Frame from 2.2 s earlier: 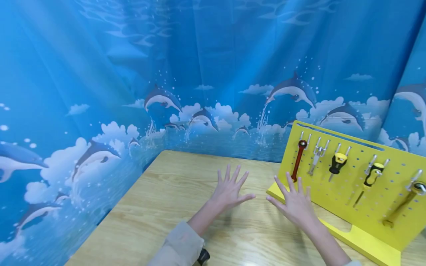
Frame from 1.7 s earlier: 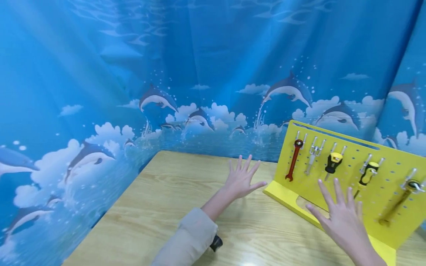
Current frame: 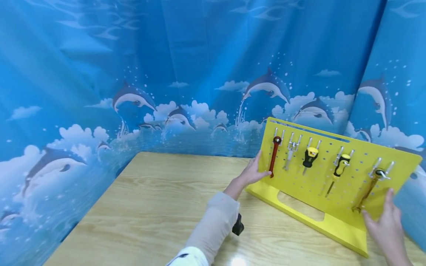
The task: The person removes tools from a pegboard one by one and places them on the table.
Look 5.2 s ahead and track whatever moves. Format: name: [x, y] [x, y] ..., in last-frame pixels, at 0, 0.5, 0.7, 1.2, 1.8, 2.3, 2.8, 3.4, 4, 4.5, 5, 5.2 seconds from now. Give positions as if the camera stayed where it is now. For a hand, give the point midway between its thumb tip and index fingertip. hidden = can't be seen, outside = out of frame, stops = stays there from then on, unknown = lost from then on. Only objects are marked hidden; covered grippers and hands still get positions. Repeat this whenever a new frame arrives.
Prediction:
yellow pegboard stand: [324, 182] [317, 183] [313, 183] [307, 183] [296, 183] [288, 184] [280, 185] [268, 183] [254, 183] [244, 183] [234, 182] [230, 181]
red combination wrench: [274, 157] [267, 163] [264, 165] [259, 167] [248, 168] [242, 169] [235, 171] [225, 172] [210, 172] [201, 172] [192, 173] [188, 172]
small silver wrench: [289, 156] [283, 160] [280, 162] [276, 164] [265, 166] [258, 166] [251, 167] [241, 168] [226, 168] [217, 167] [207, 167] [203, 167]
stubby yellow and black screwdriver: [309, 158] [305, 160] [303, 162] [297, 163] [286, 164] [279, 164] [272, 165] [260, 165] [245, 164] [235, 164] [225, 164] [221, 164]
left hand: [266, 160] [258, 162] [255, 163] [249, 165] [239, 167] [231, 169] [224, 170] [213, 171] [199, 172] [190, 173] [181, 173] [178, 173]
right hand: [380, 201] [373, 193] [367, 190] [362, 190] [349, 190] [340, 188] [333, 188] [320, 186] [304, 183] [293, 183] [283, 181] [279, 181]

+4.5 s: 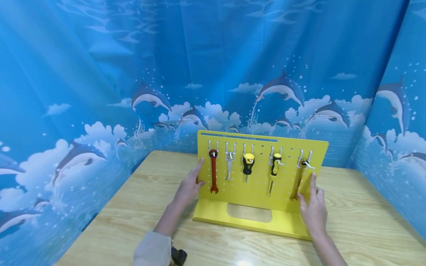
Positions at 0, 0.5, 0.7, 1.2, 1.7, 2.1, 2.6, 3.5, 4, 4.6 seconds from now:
yellow pegboard stand: [256, 183] [246, 182] [242, 181] [231, 180] [224, 179] stops
red combination wrench: [214, 171] [205, 171] [201, 171] [190, 170] [184, 170] [183, 170] [183, 170] [184, 171] [186, 175] [186, 179]
small silver wrench: [230, 167] [220, 166] [216, 166] [206, 165] [198, 166] stops
stubby yellow and black screwdriver: [248, 165] [238, 164] [234, 164] [222, 163] [215, 163] stops
left hand: [203, 172] [195, 171] [191, 171] [181, 171] [174, 170] [173, 170] [172, 169] [180, 164] stops
right hand: [307, 185] [296, 183] [292, 183] [280, 181] [272, 180] [271, 179] [275, 178] [199, 188] [191, 192] [191, 196]

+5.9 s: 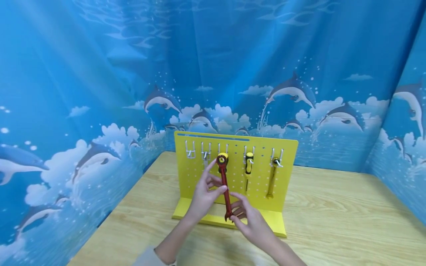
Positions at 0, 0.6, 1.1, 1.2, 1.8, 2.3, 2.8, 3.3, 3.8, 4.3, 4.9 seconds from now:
red combination wrench: [226, 187] [253, 199] [275, 206] [280, 207] [298, 210] [301, 216] [299, 220] [296, 221] [295, 225] stops
left hand: [221, 174] [249, 182] [273, 189] [277, 189] [295, 193] [298, 200] [295, 205] [293, 211] [291, 216] [291, 218] [292, 222]
right hand: [229, 206] [254, 213] [275, 218] [280, 219] [298, 225] [300, 231] [298, 234] [298, 236] [295, 239] stops

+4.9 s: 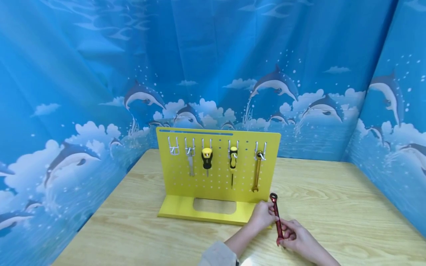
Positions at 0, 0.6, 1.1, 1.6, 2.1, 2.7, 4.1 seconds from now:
small silver wrench: [191, 163] [191, 163] [191, 163] [191, 163] [191, 163] [192, 163] [196, 174]
left hand: [277, 213] [276, 213] [276, 207] [253, 193] [206, 175] [191, 164] [193, 168]
right hand: [279, 230] [280, 227] [280, 216] [251, 194] [214, 184] [193, 183] [196, 188]

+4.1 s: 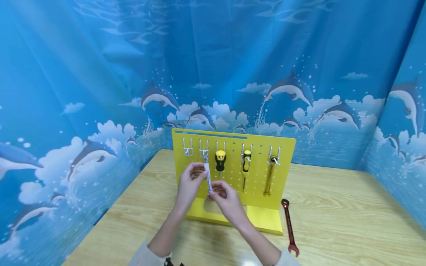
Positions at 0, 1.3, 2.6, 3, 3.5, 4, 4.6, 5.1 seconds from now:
small silver wrench: [208, 176] [255, 189] [288, 200] [293, 204] [296, 211] [296, 217] stops
left hand: [206, 169] [253, 185] [286, 196] [291, 199] [293, 205] [292, 212] [293, 215] [295, 216]
right hand: [208, 190] [252, 206] [287, 213] [294, 214] [296, 220] [296, 224] stops

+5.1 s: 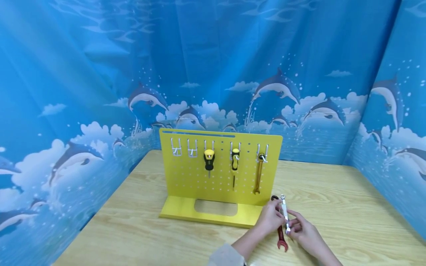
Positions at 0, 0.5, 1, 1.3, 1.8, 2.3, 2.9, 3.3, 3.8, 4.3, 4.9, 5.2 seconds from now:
stubby yellow and black screwdriver: [209, 160] [209, 160] [209, 160] [209, 160] [209, 160] [209, 160] [209, 160] [209, 160] [210, 159] [212, 161] [216, 165] [227, 167]
left hand: [284, 212] [285, 215] [285, 220] [285, 217] [285, 216] [284, 213] [261, 193] [220, 172] [208, 155] [211, 158] [215, 162] [228, 163]
right hand: [287, 222] [287, 225] [286, 226] [287, 226] [288, 226] [288, 218] [265, 196] [233, 187] [211, 173] [212, 175] [217, 180] [228, 184]

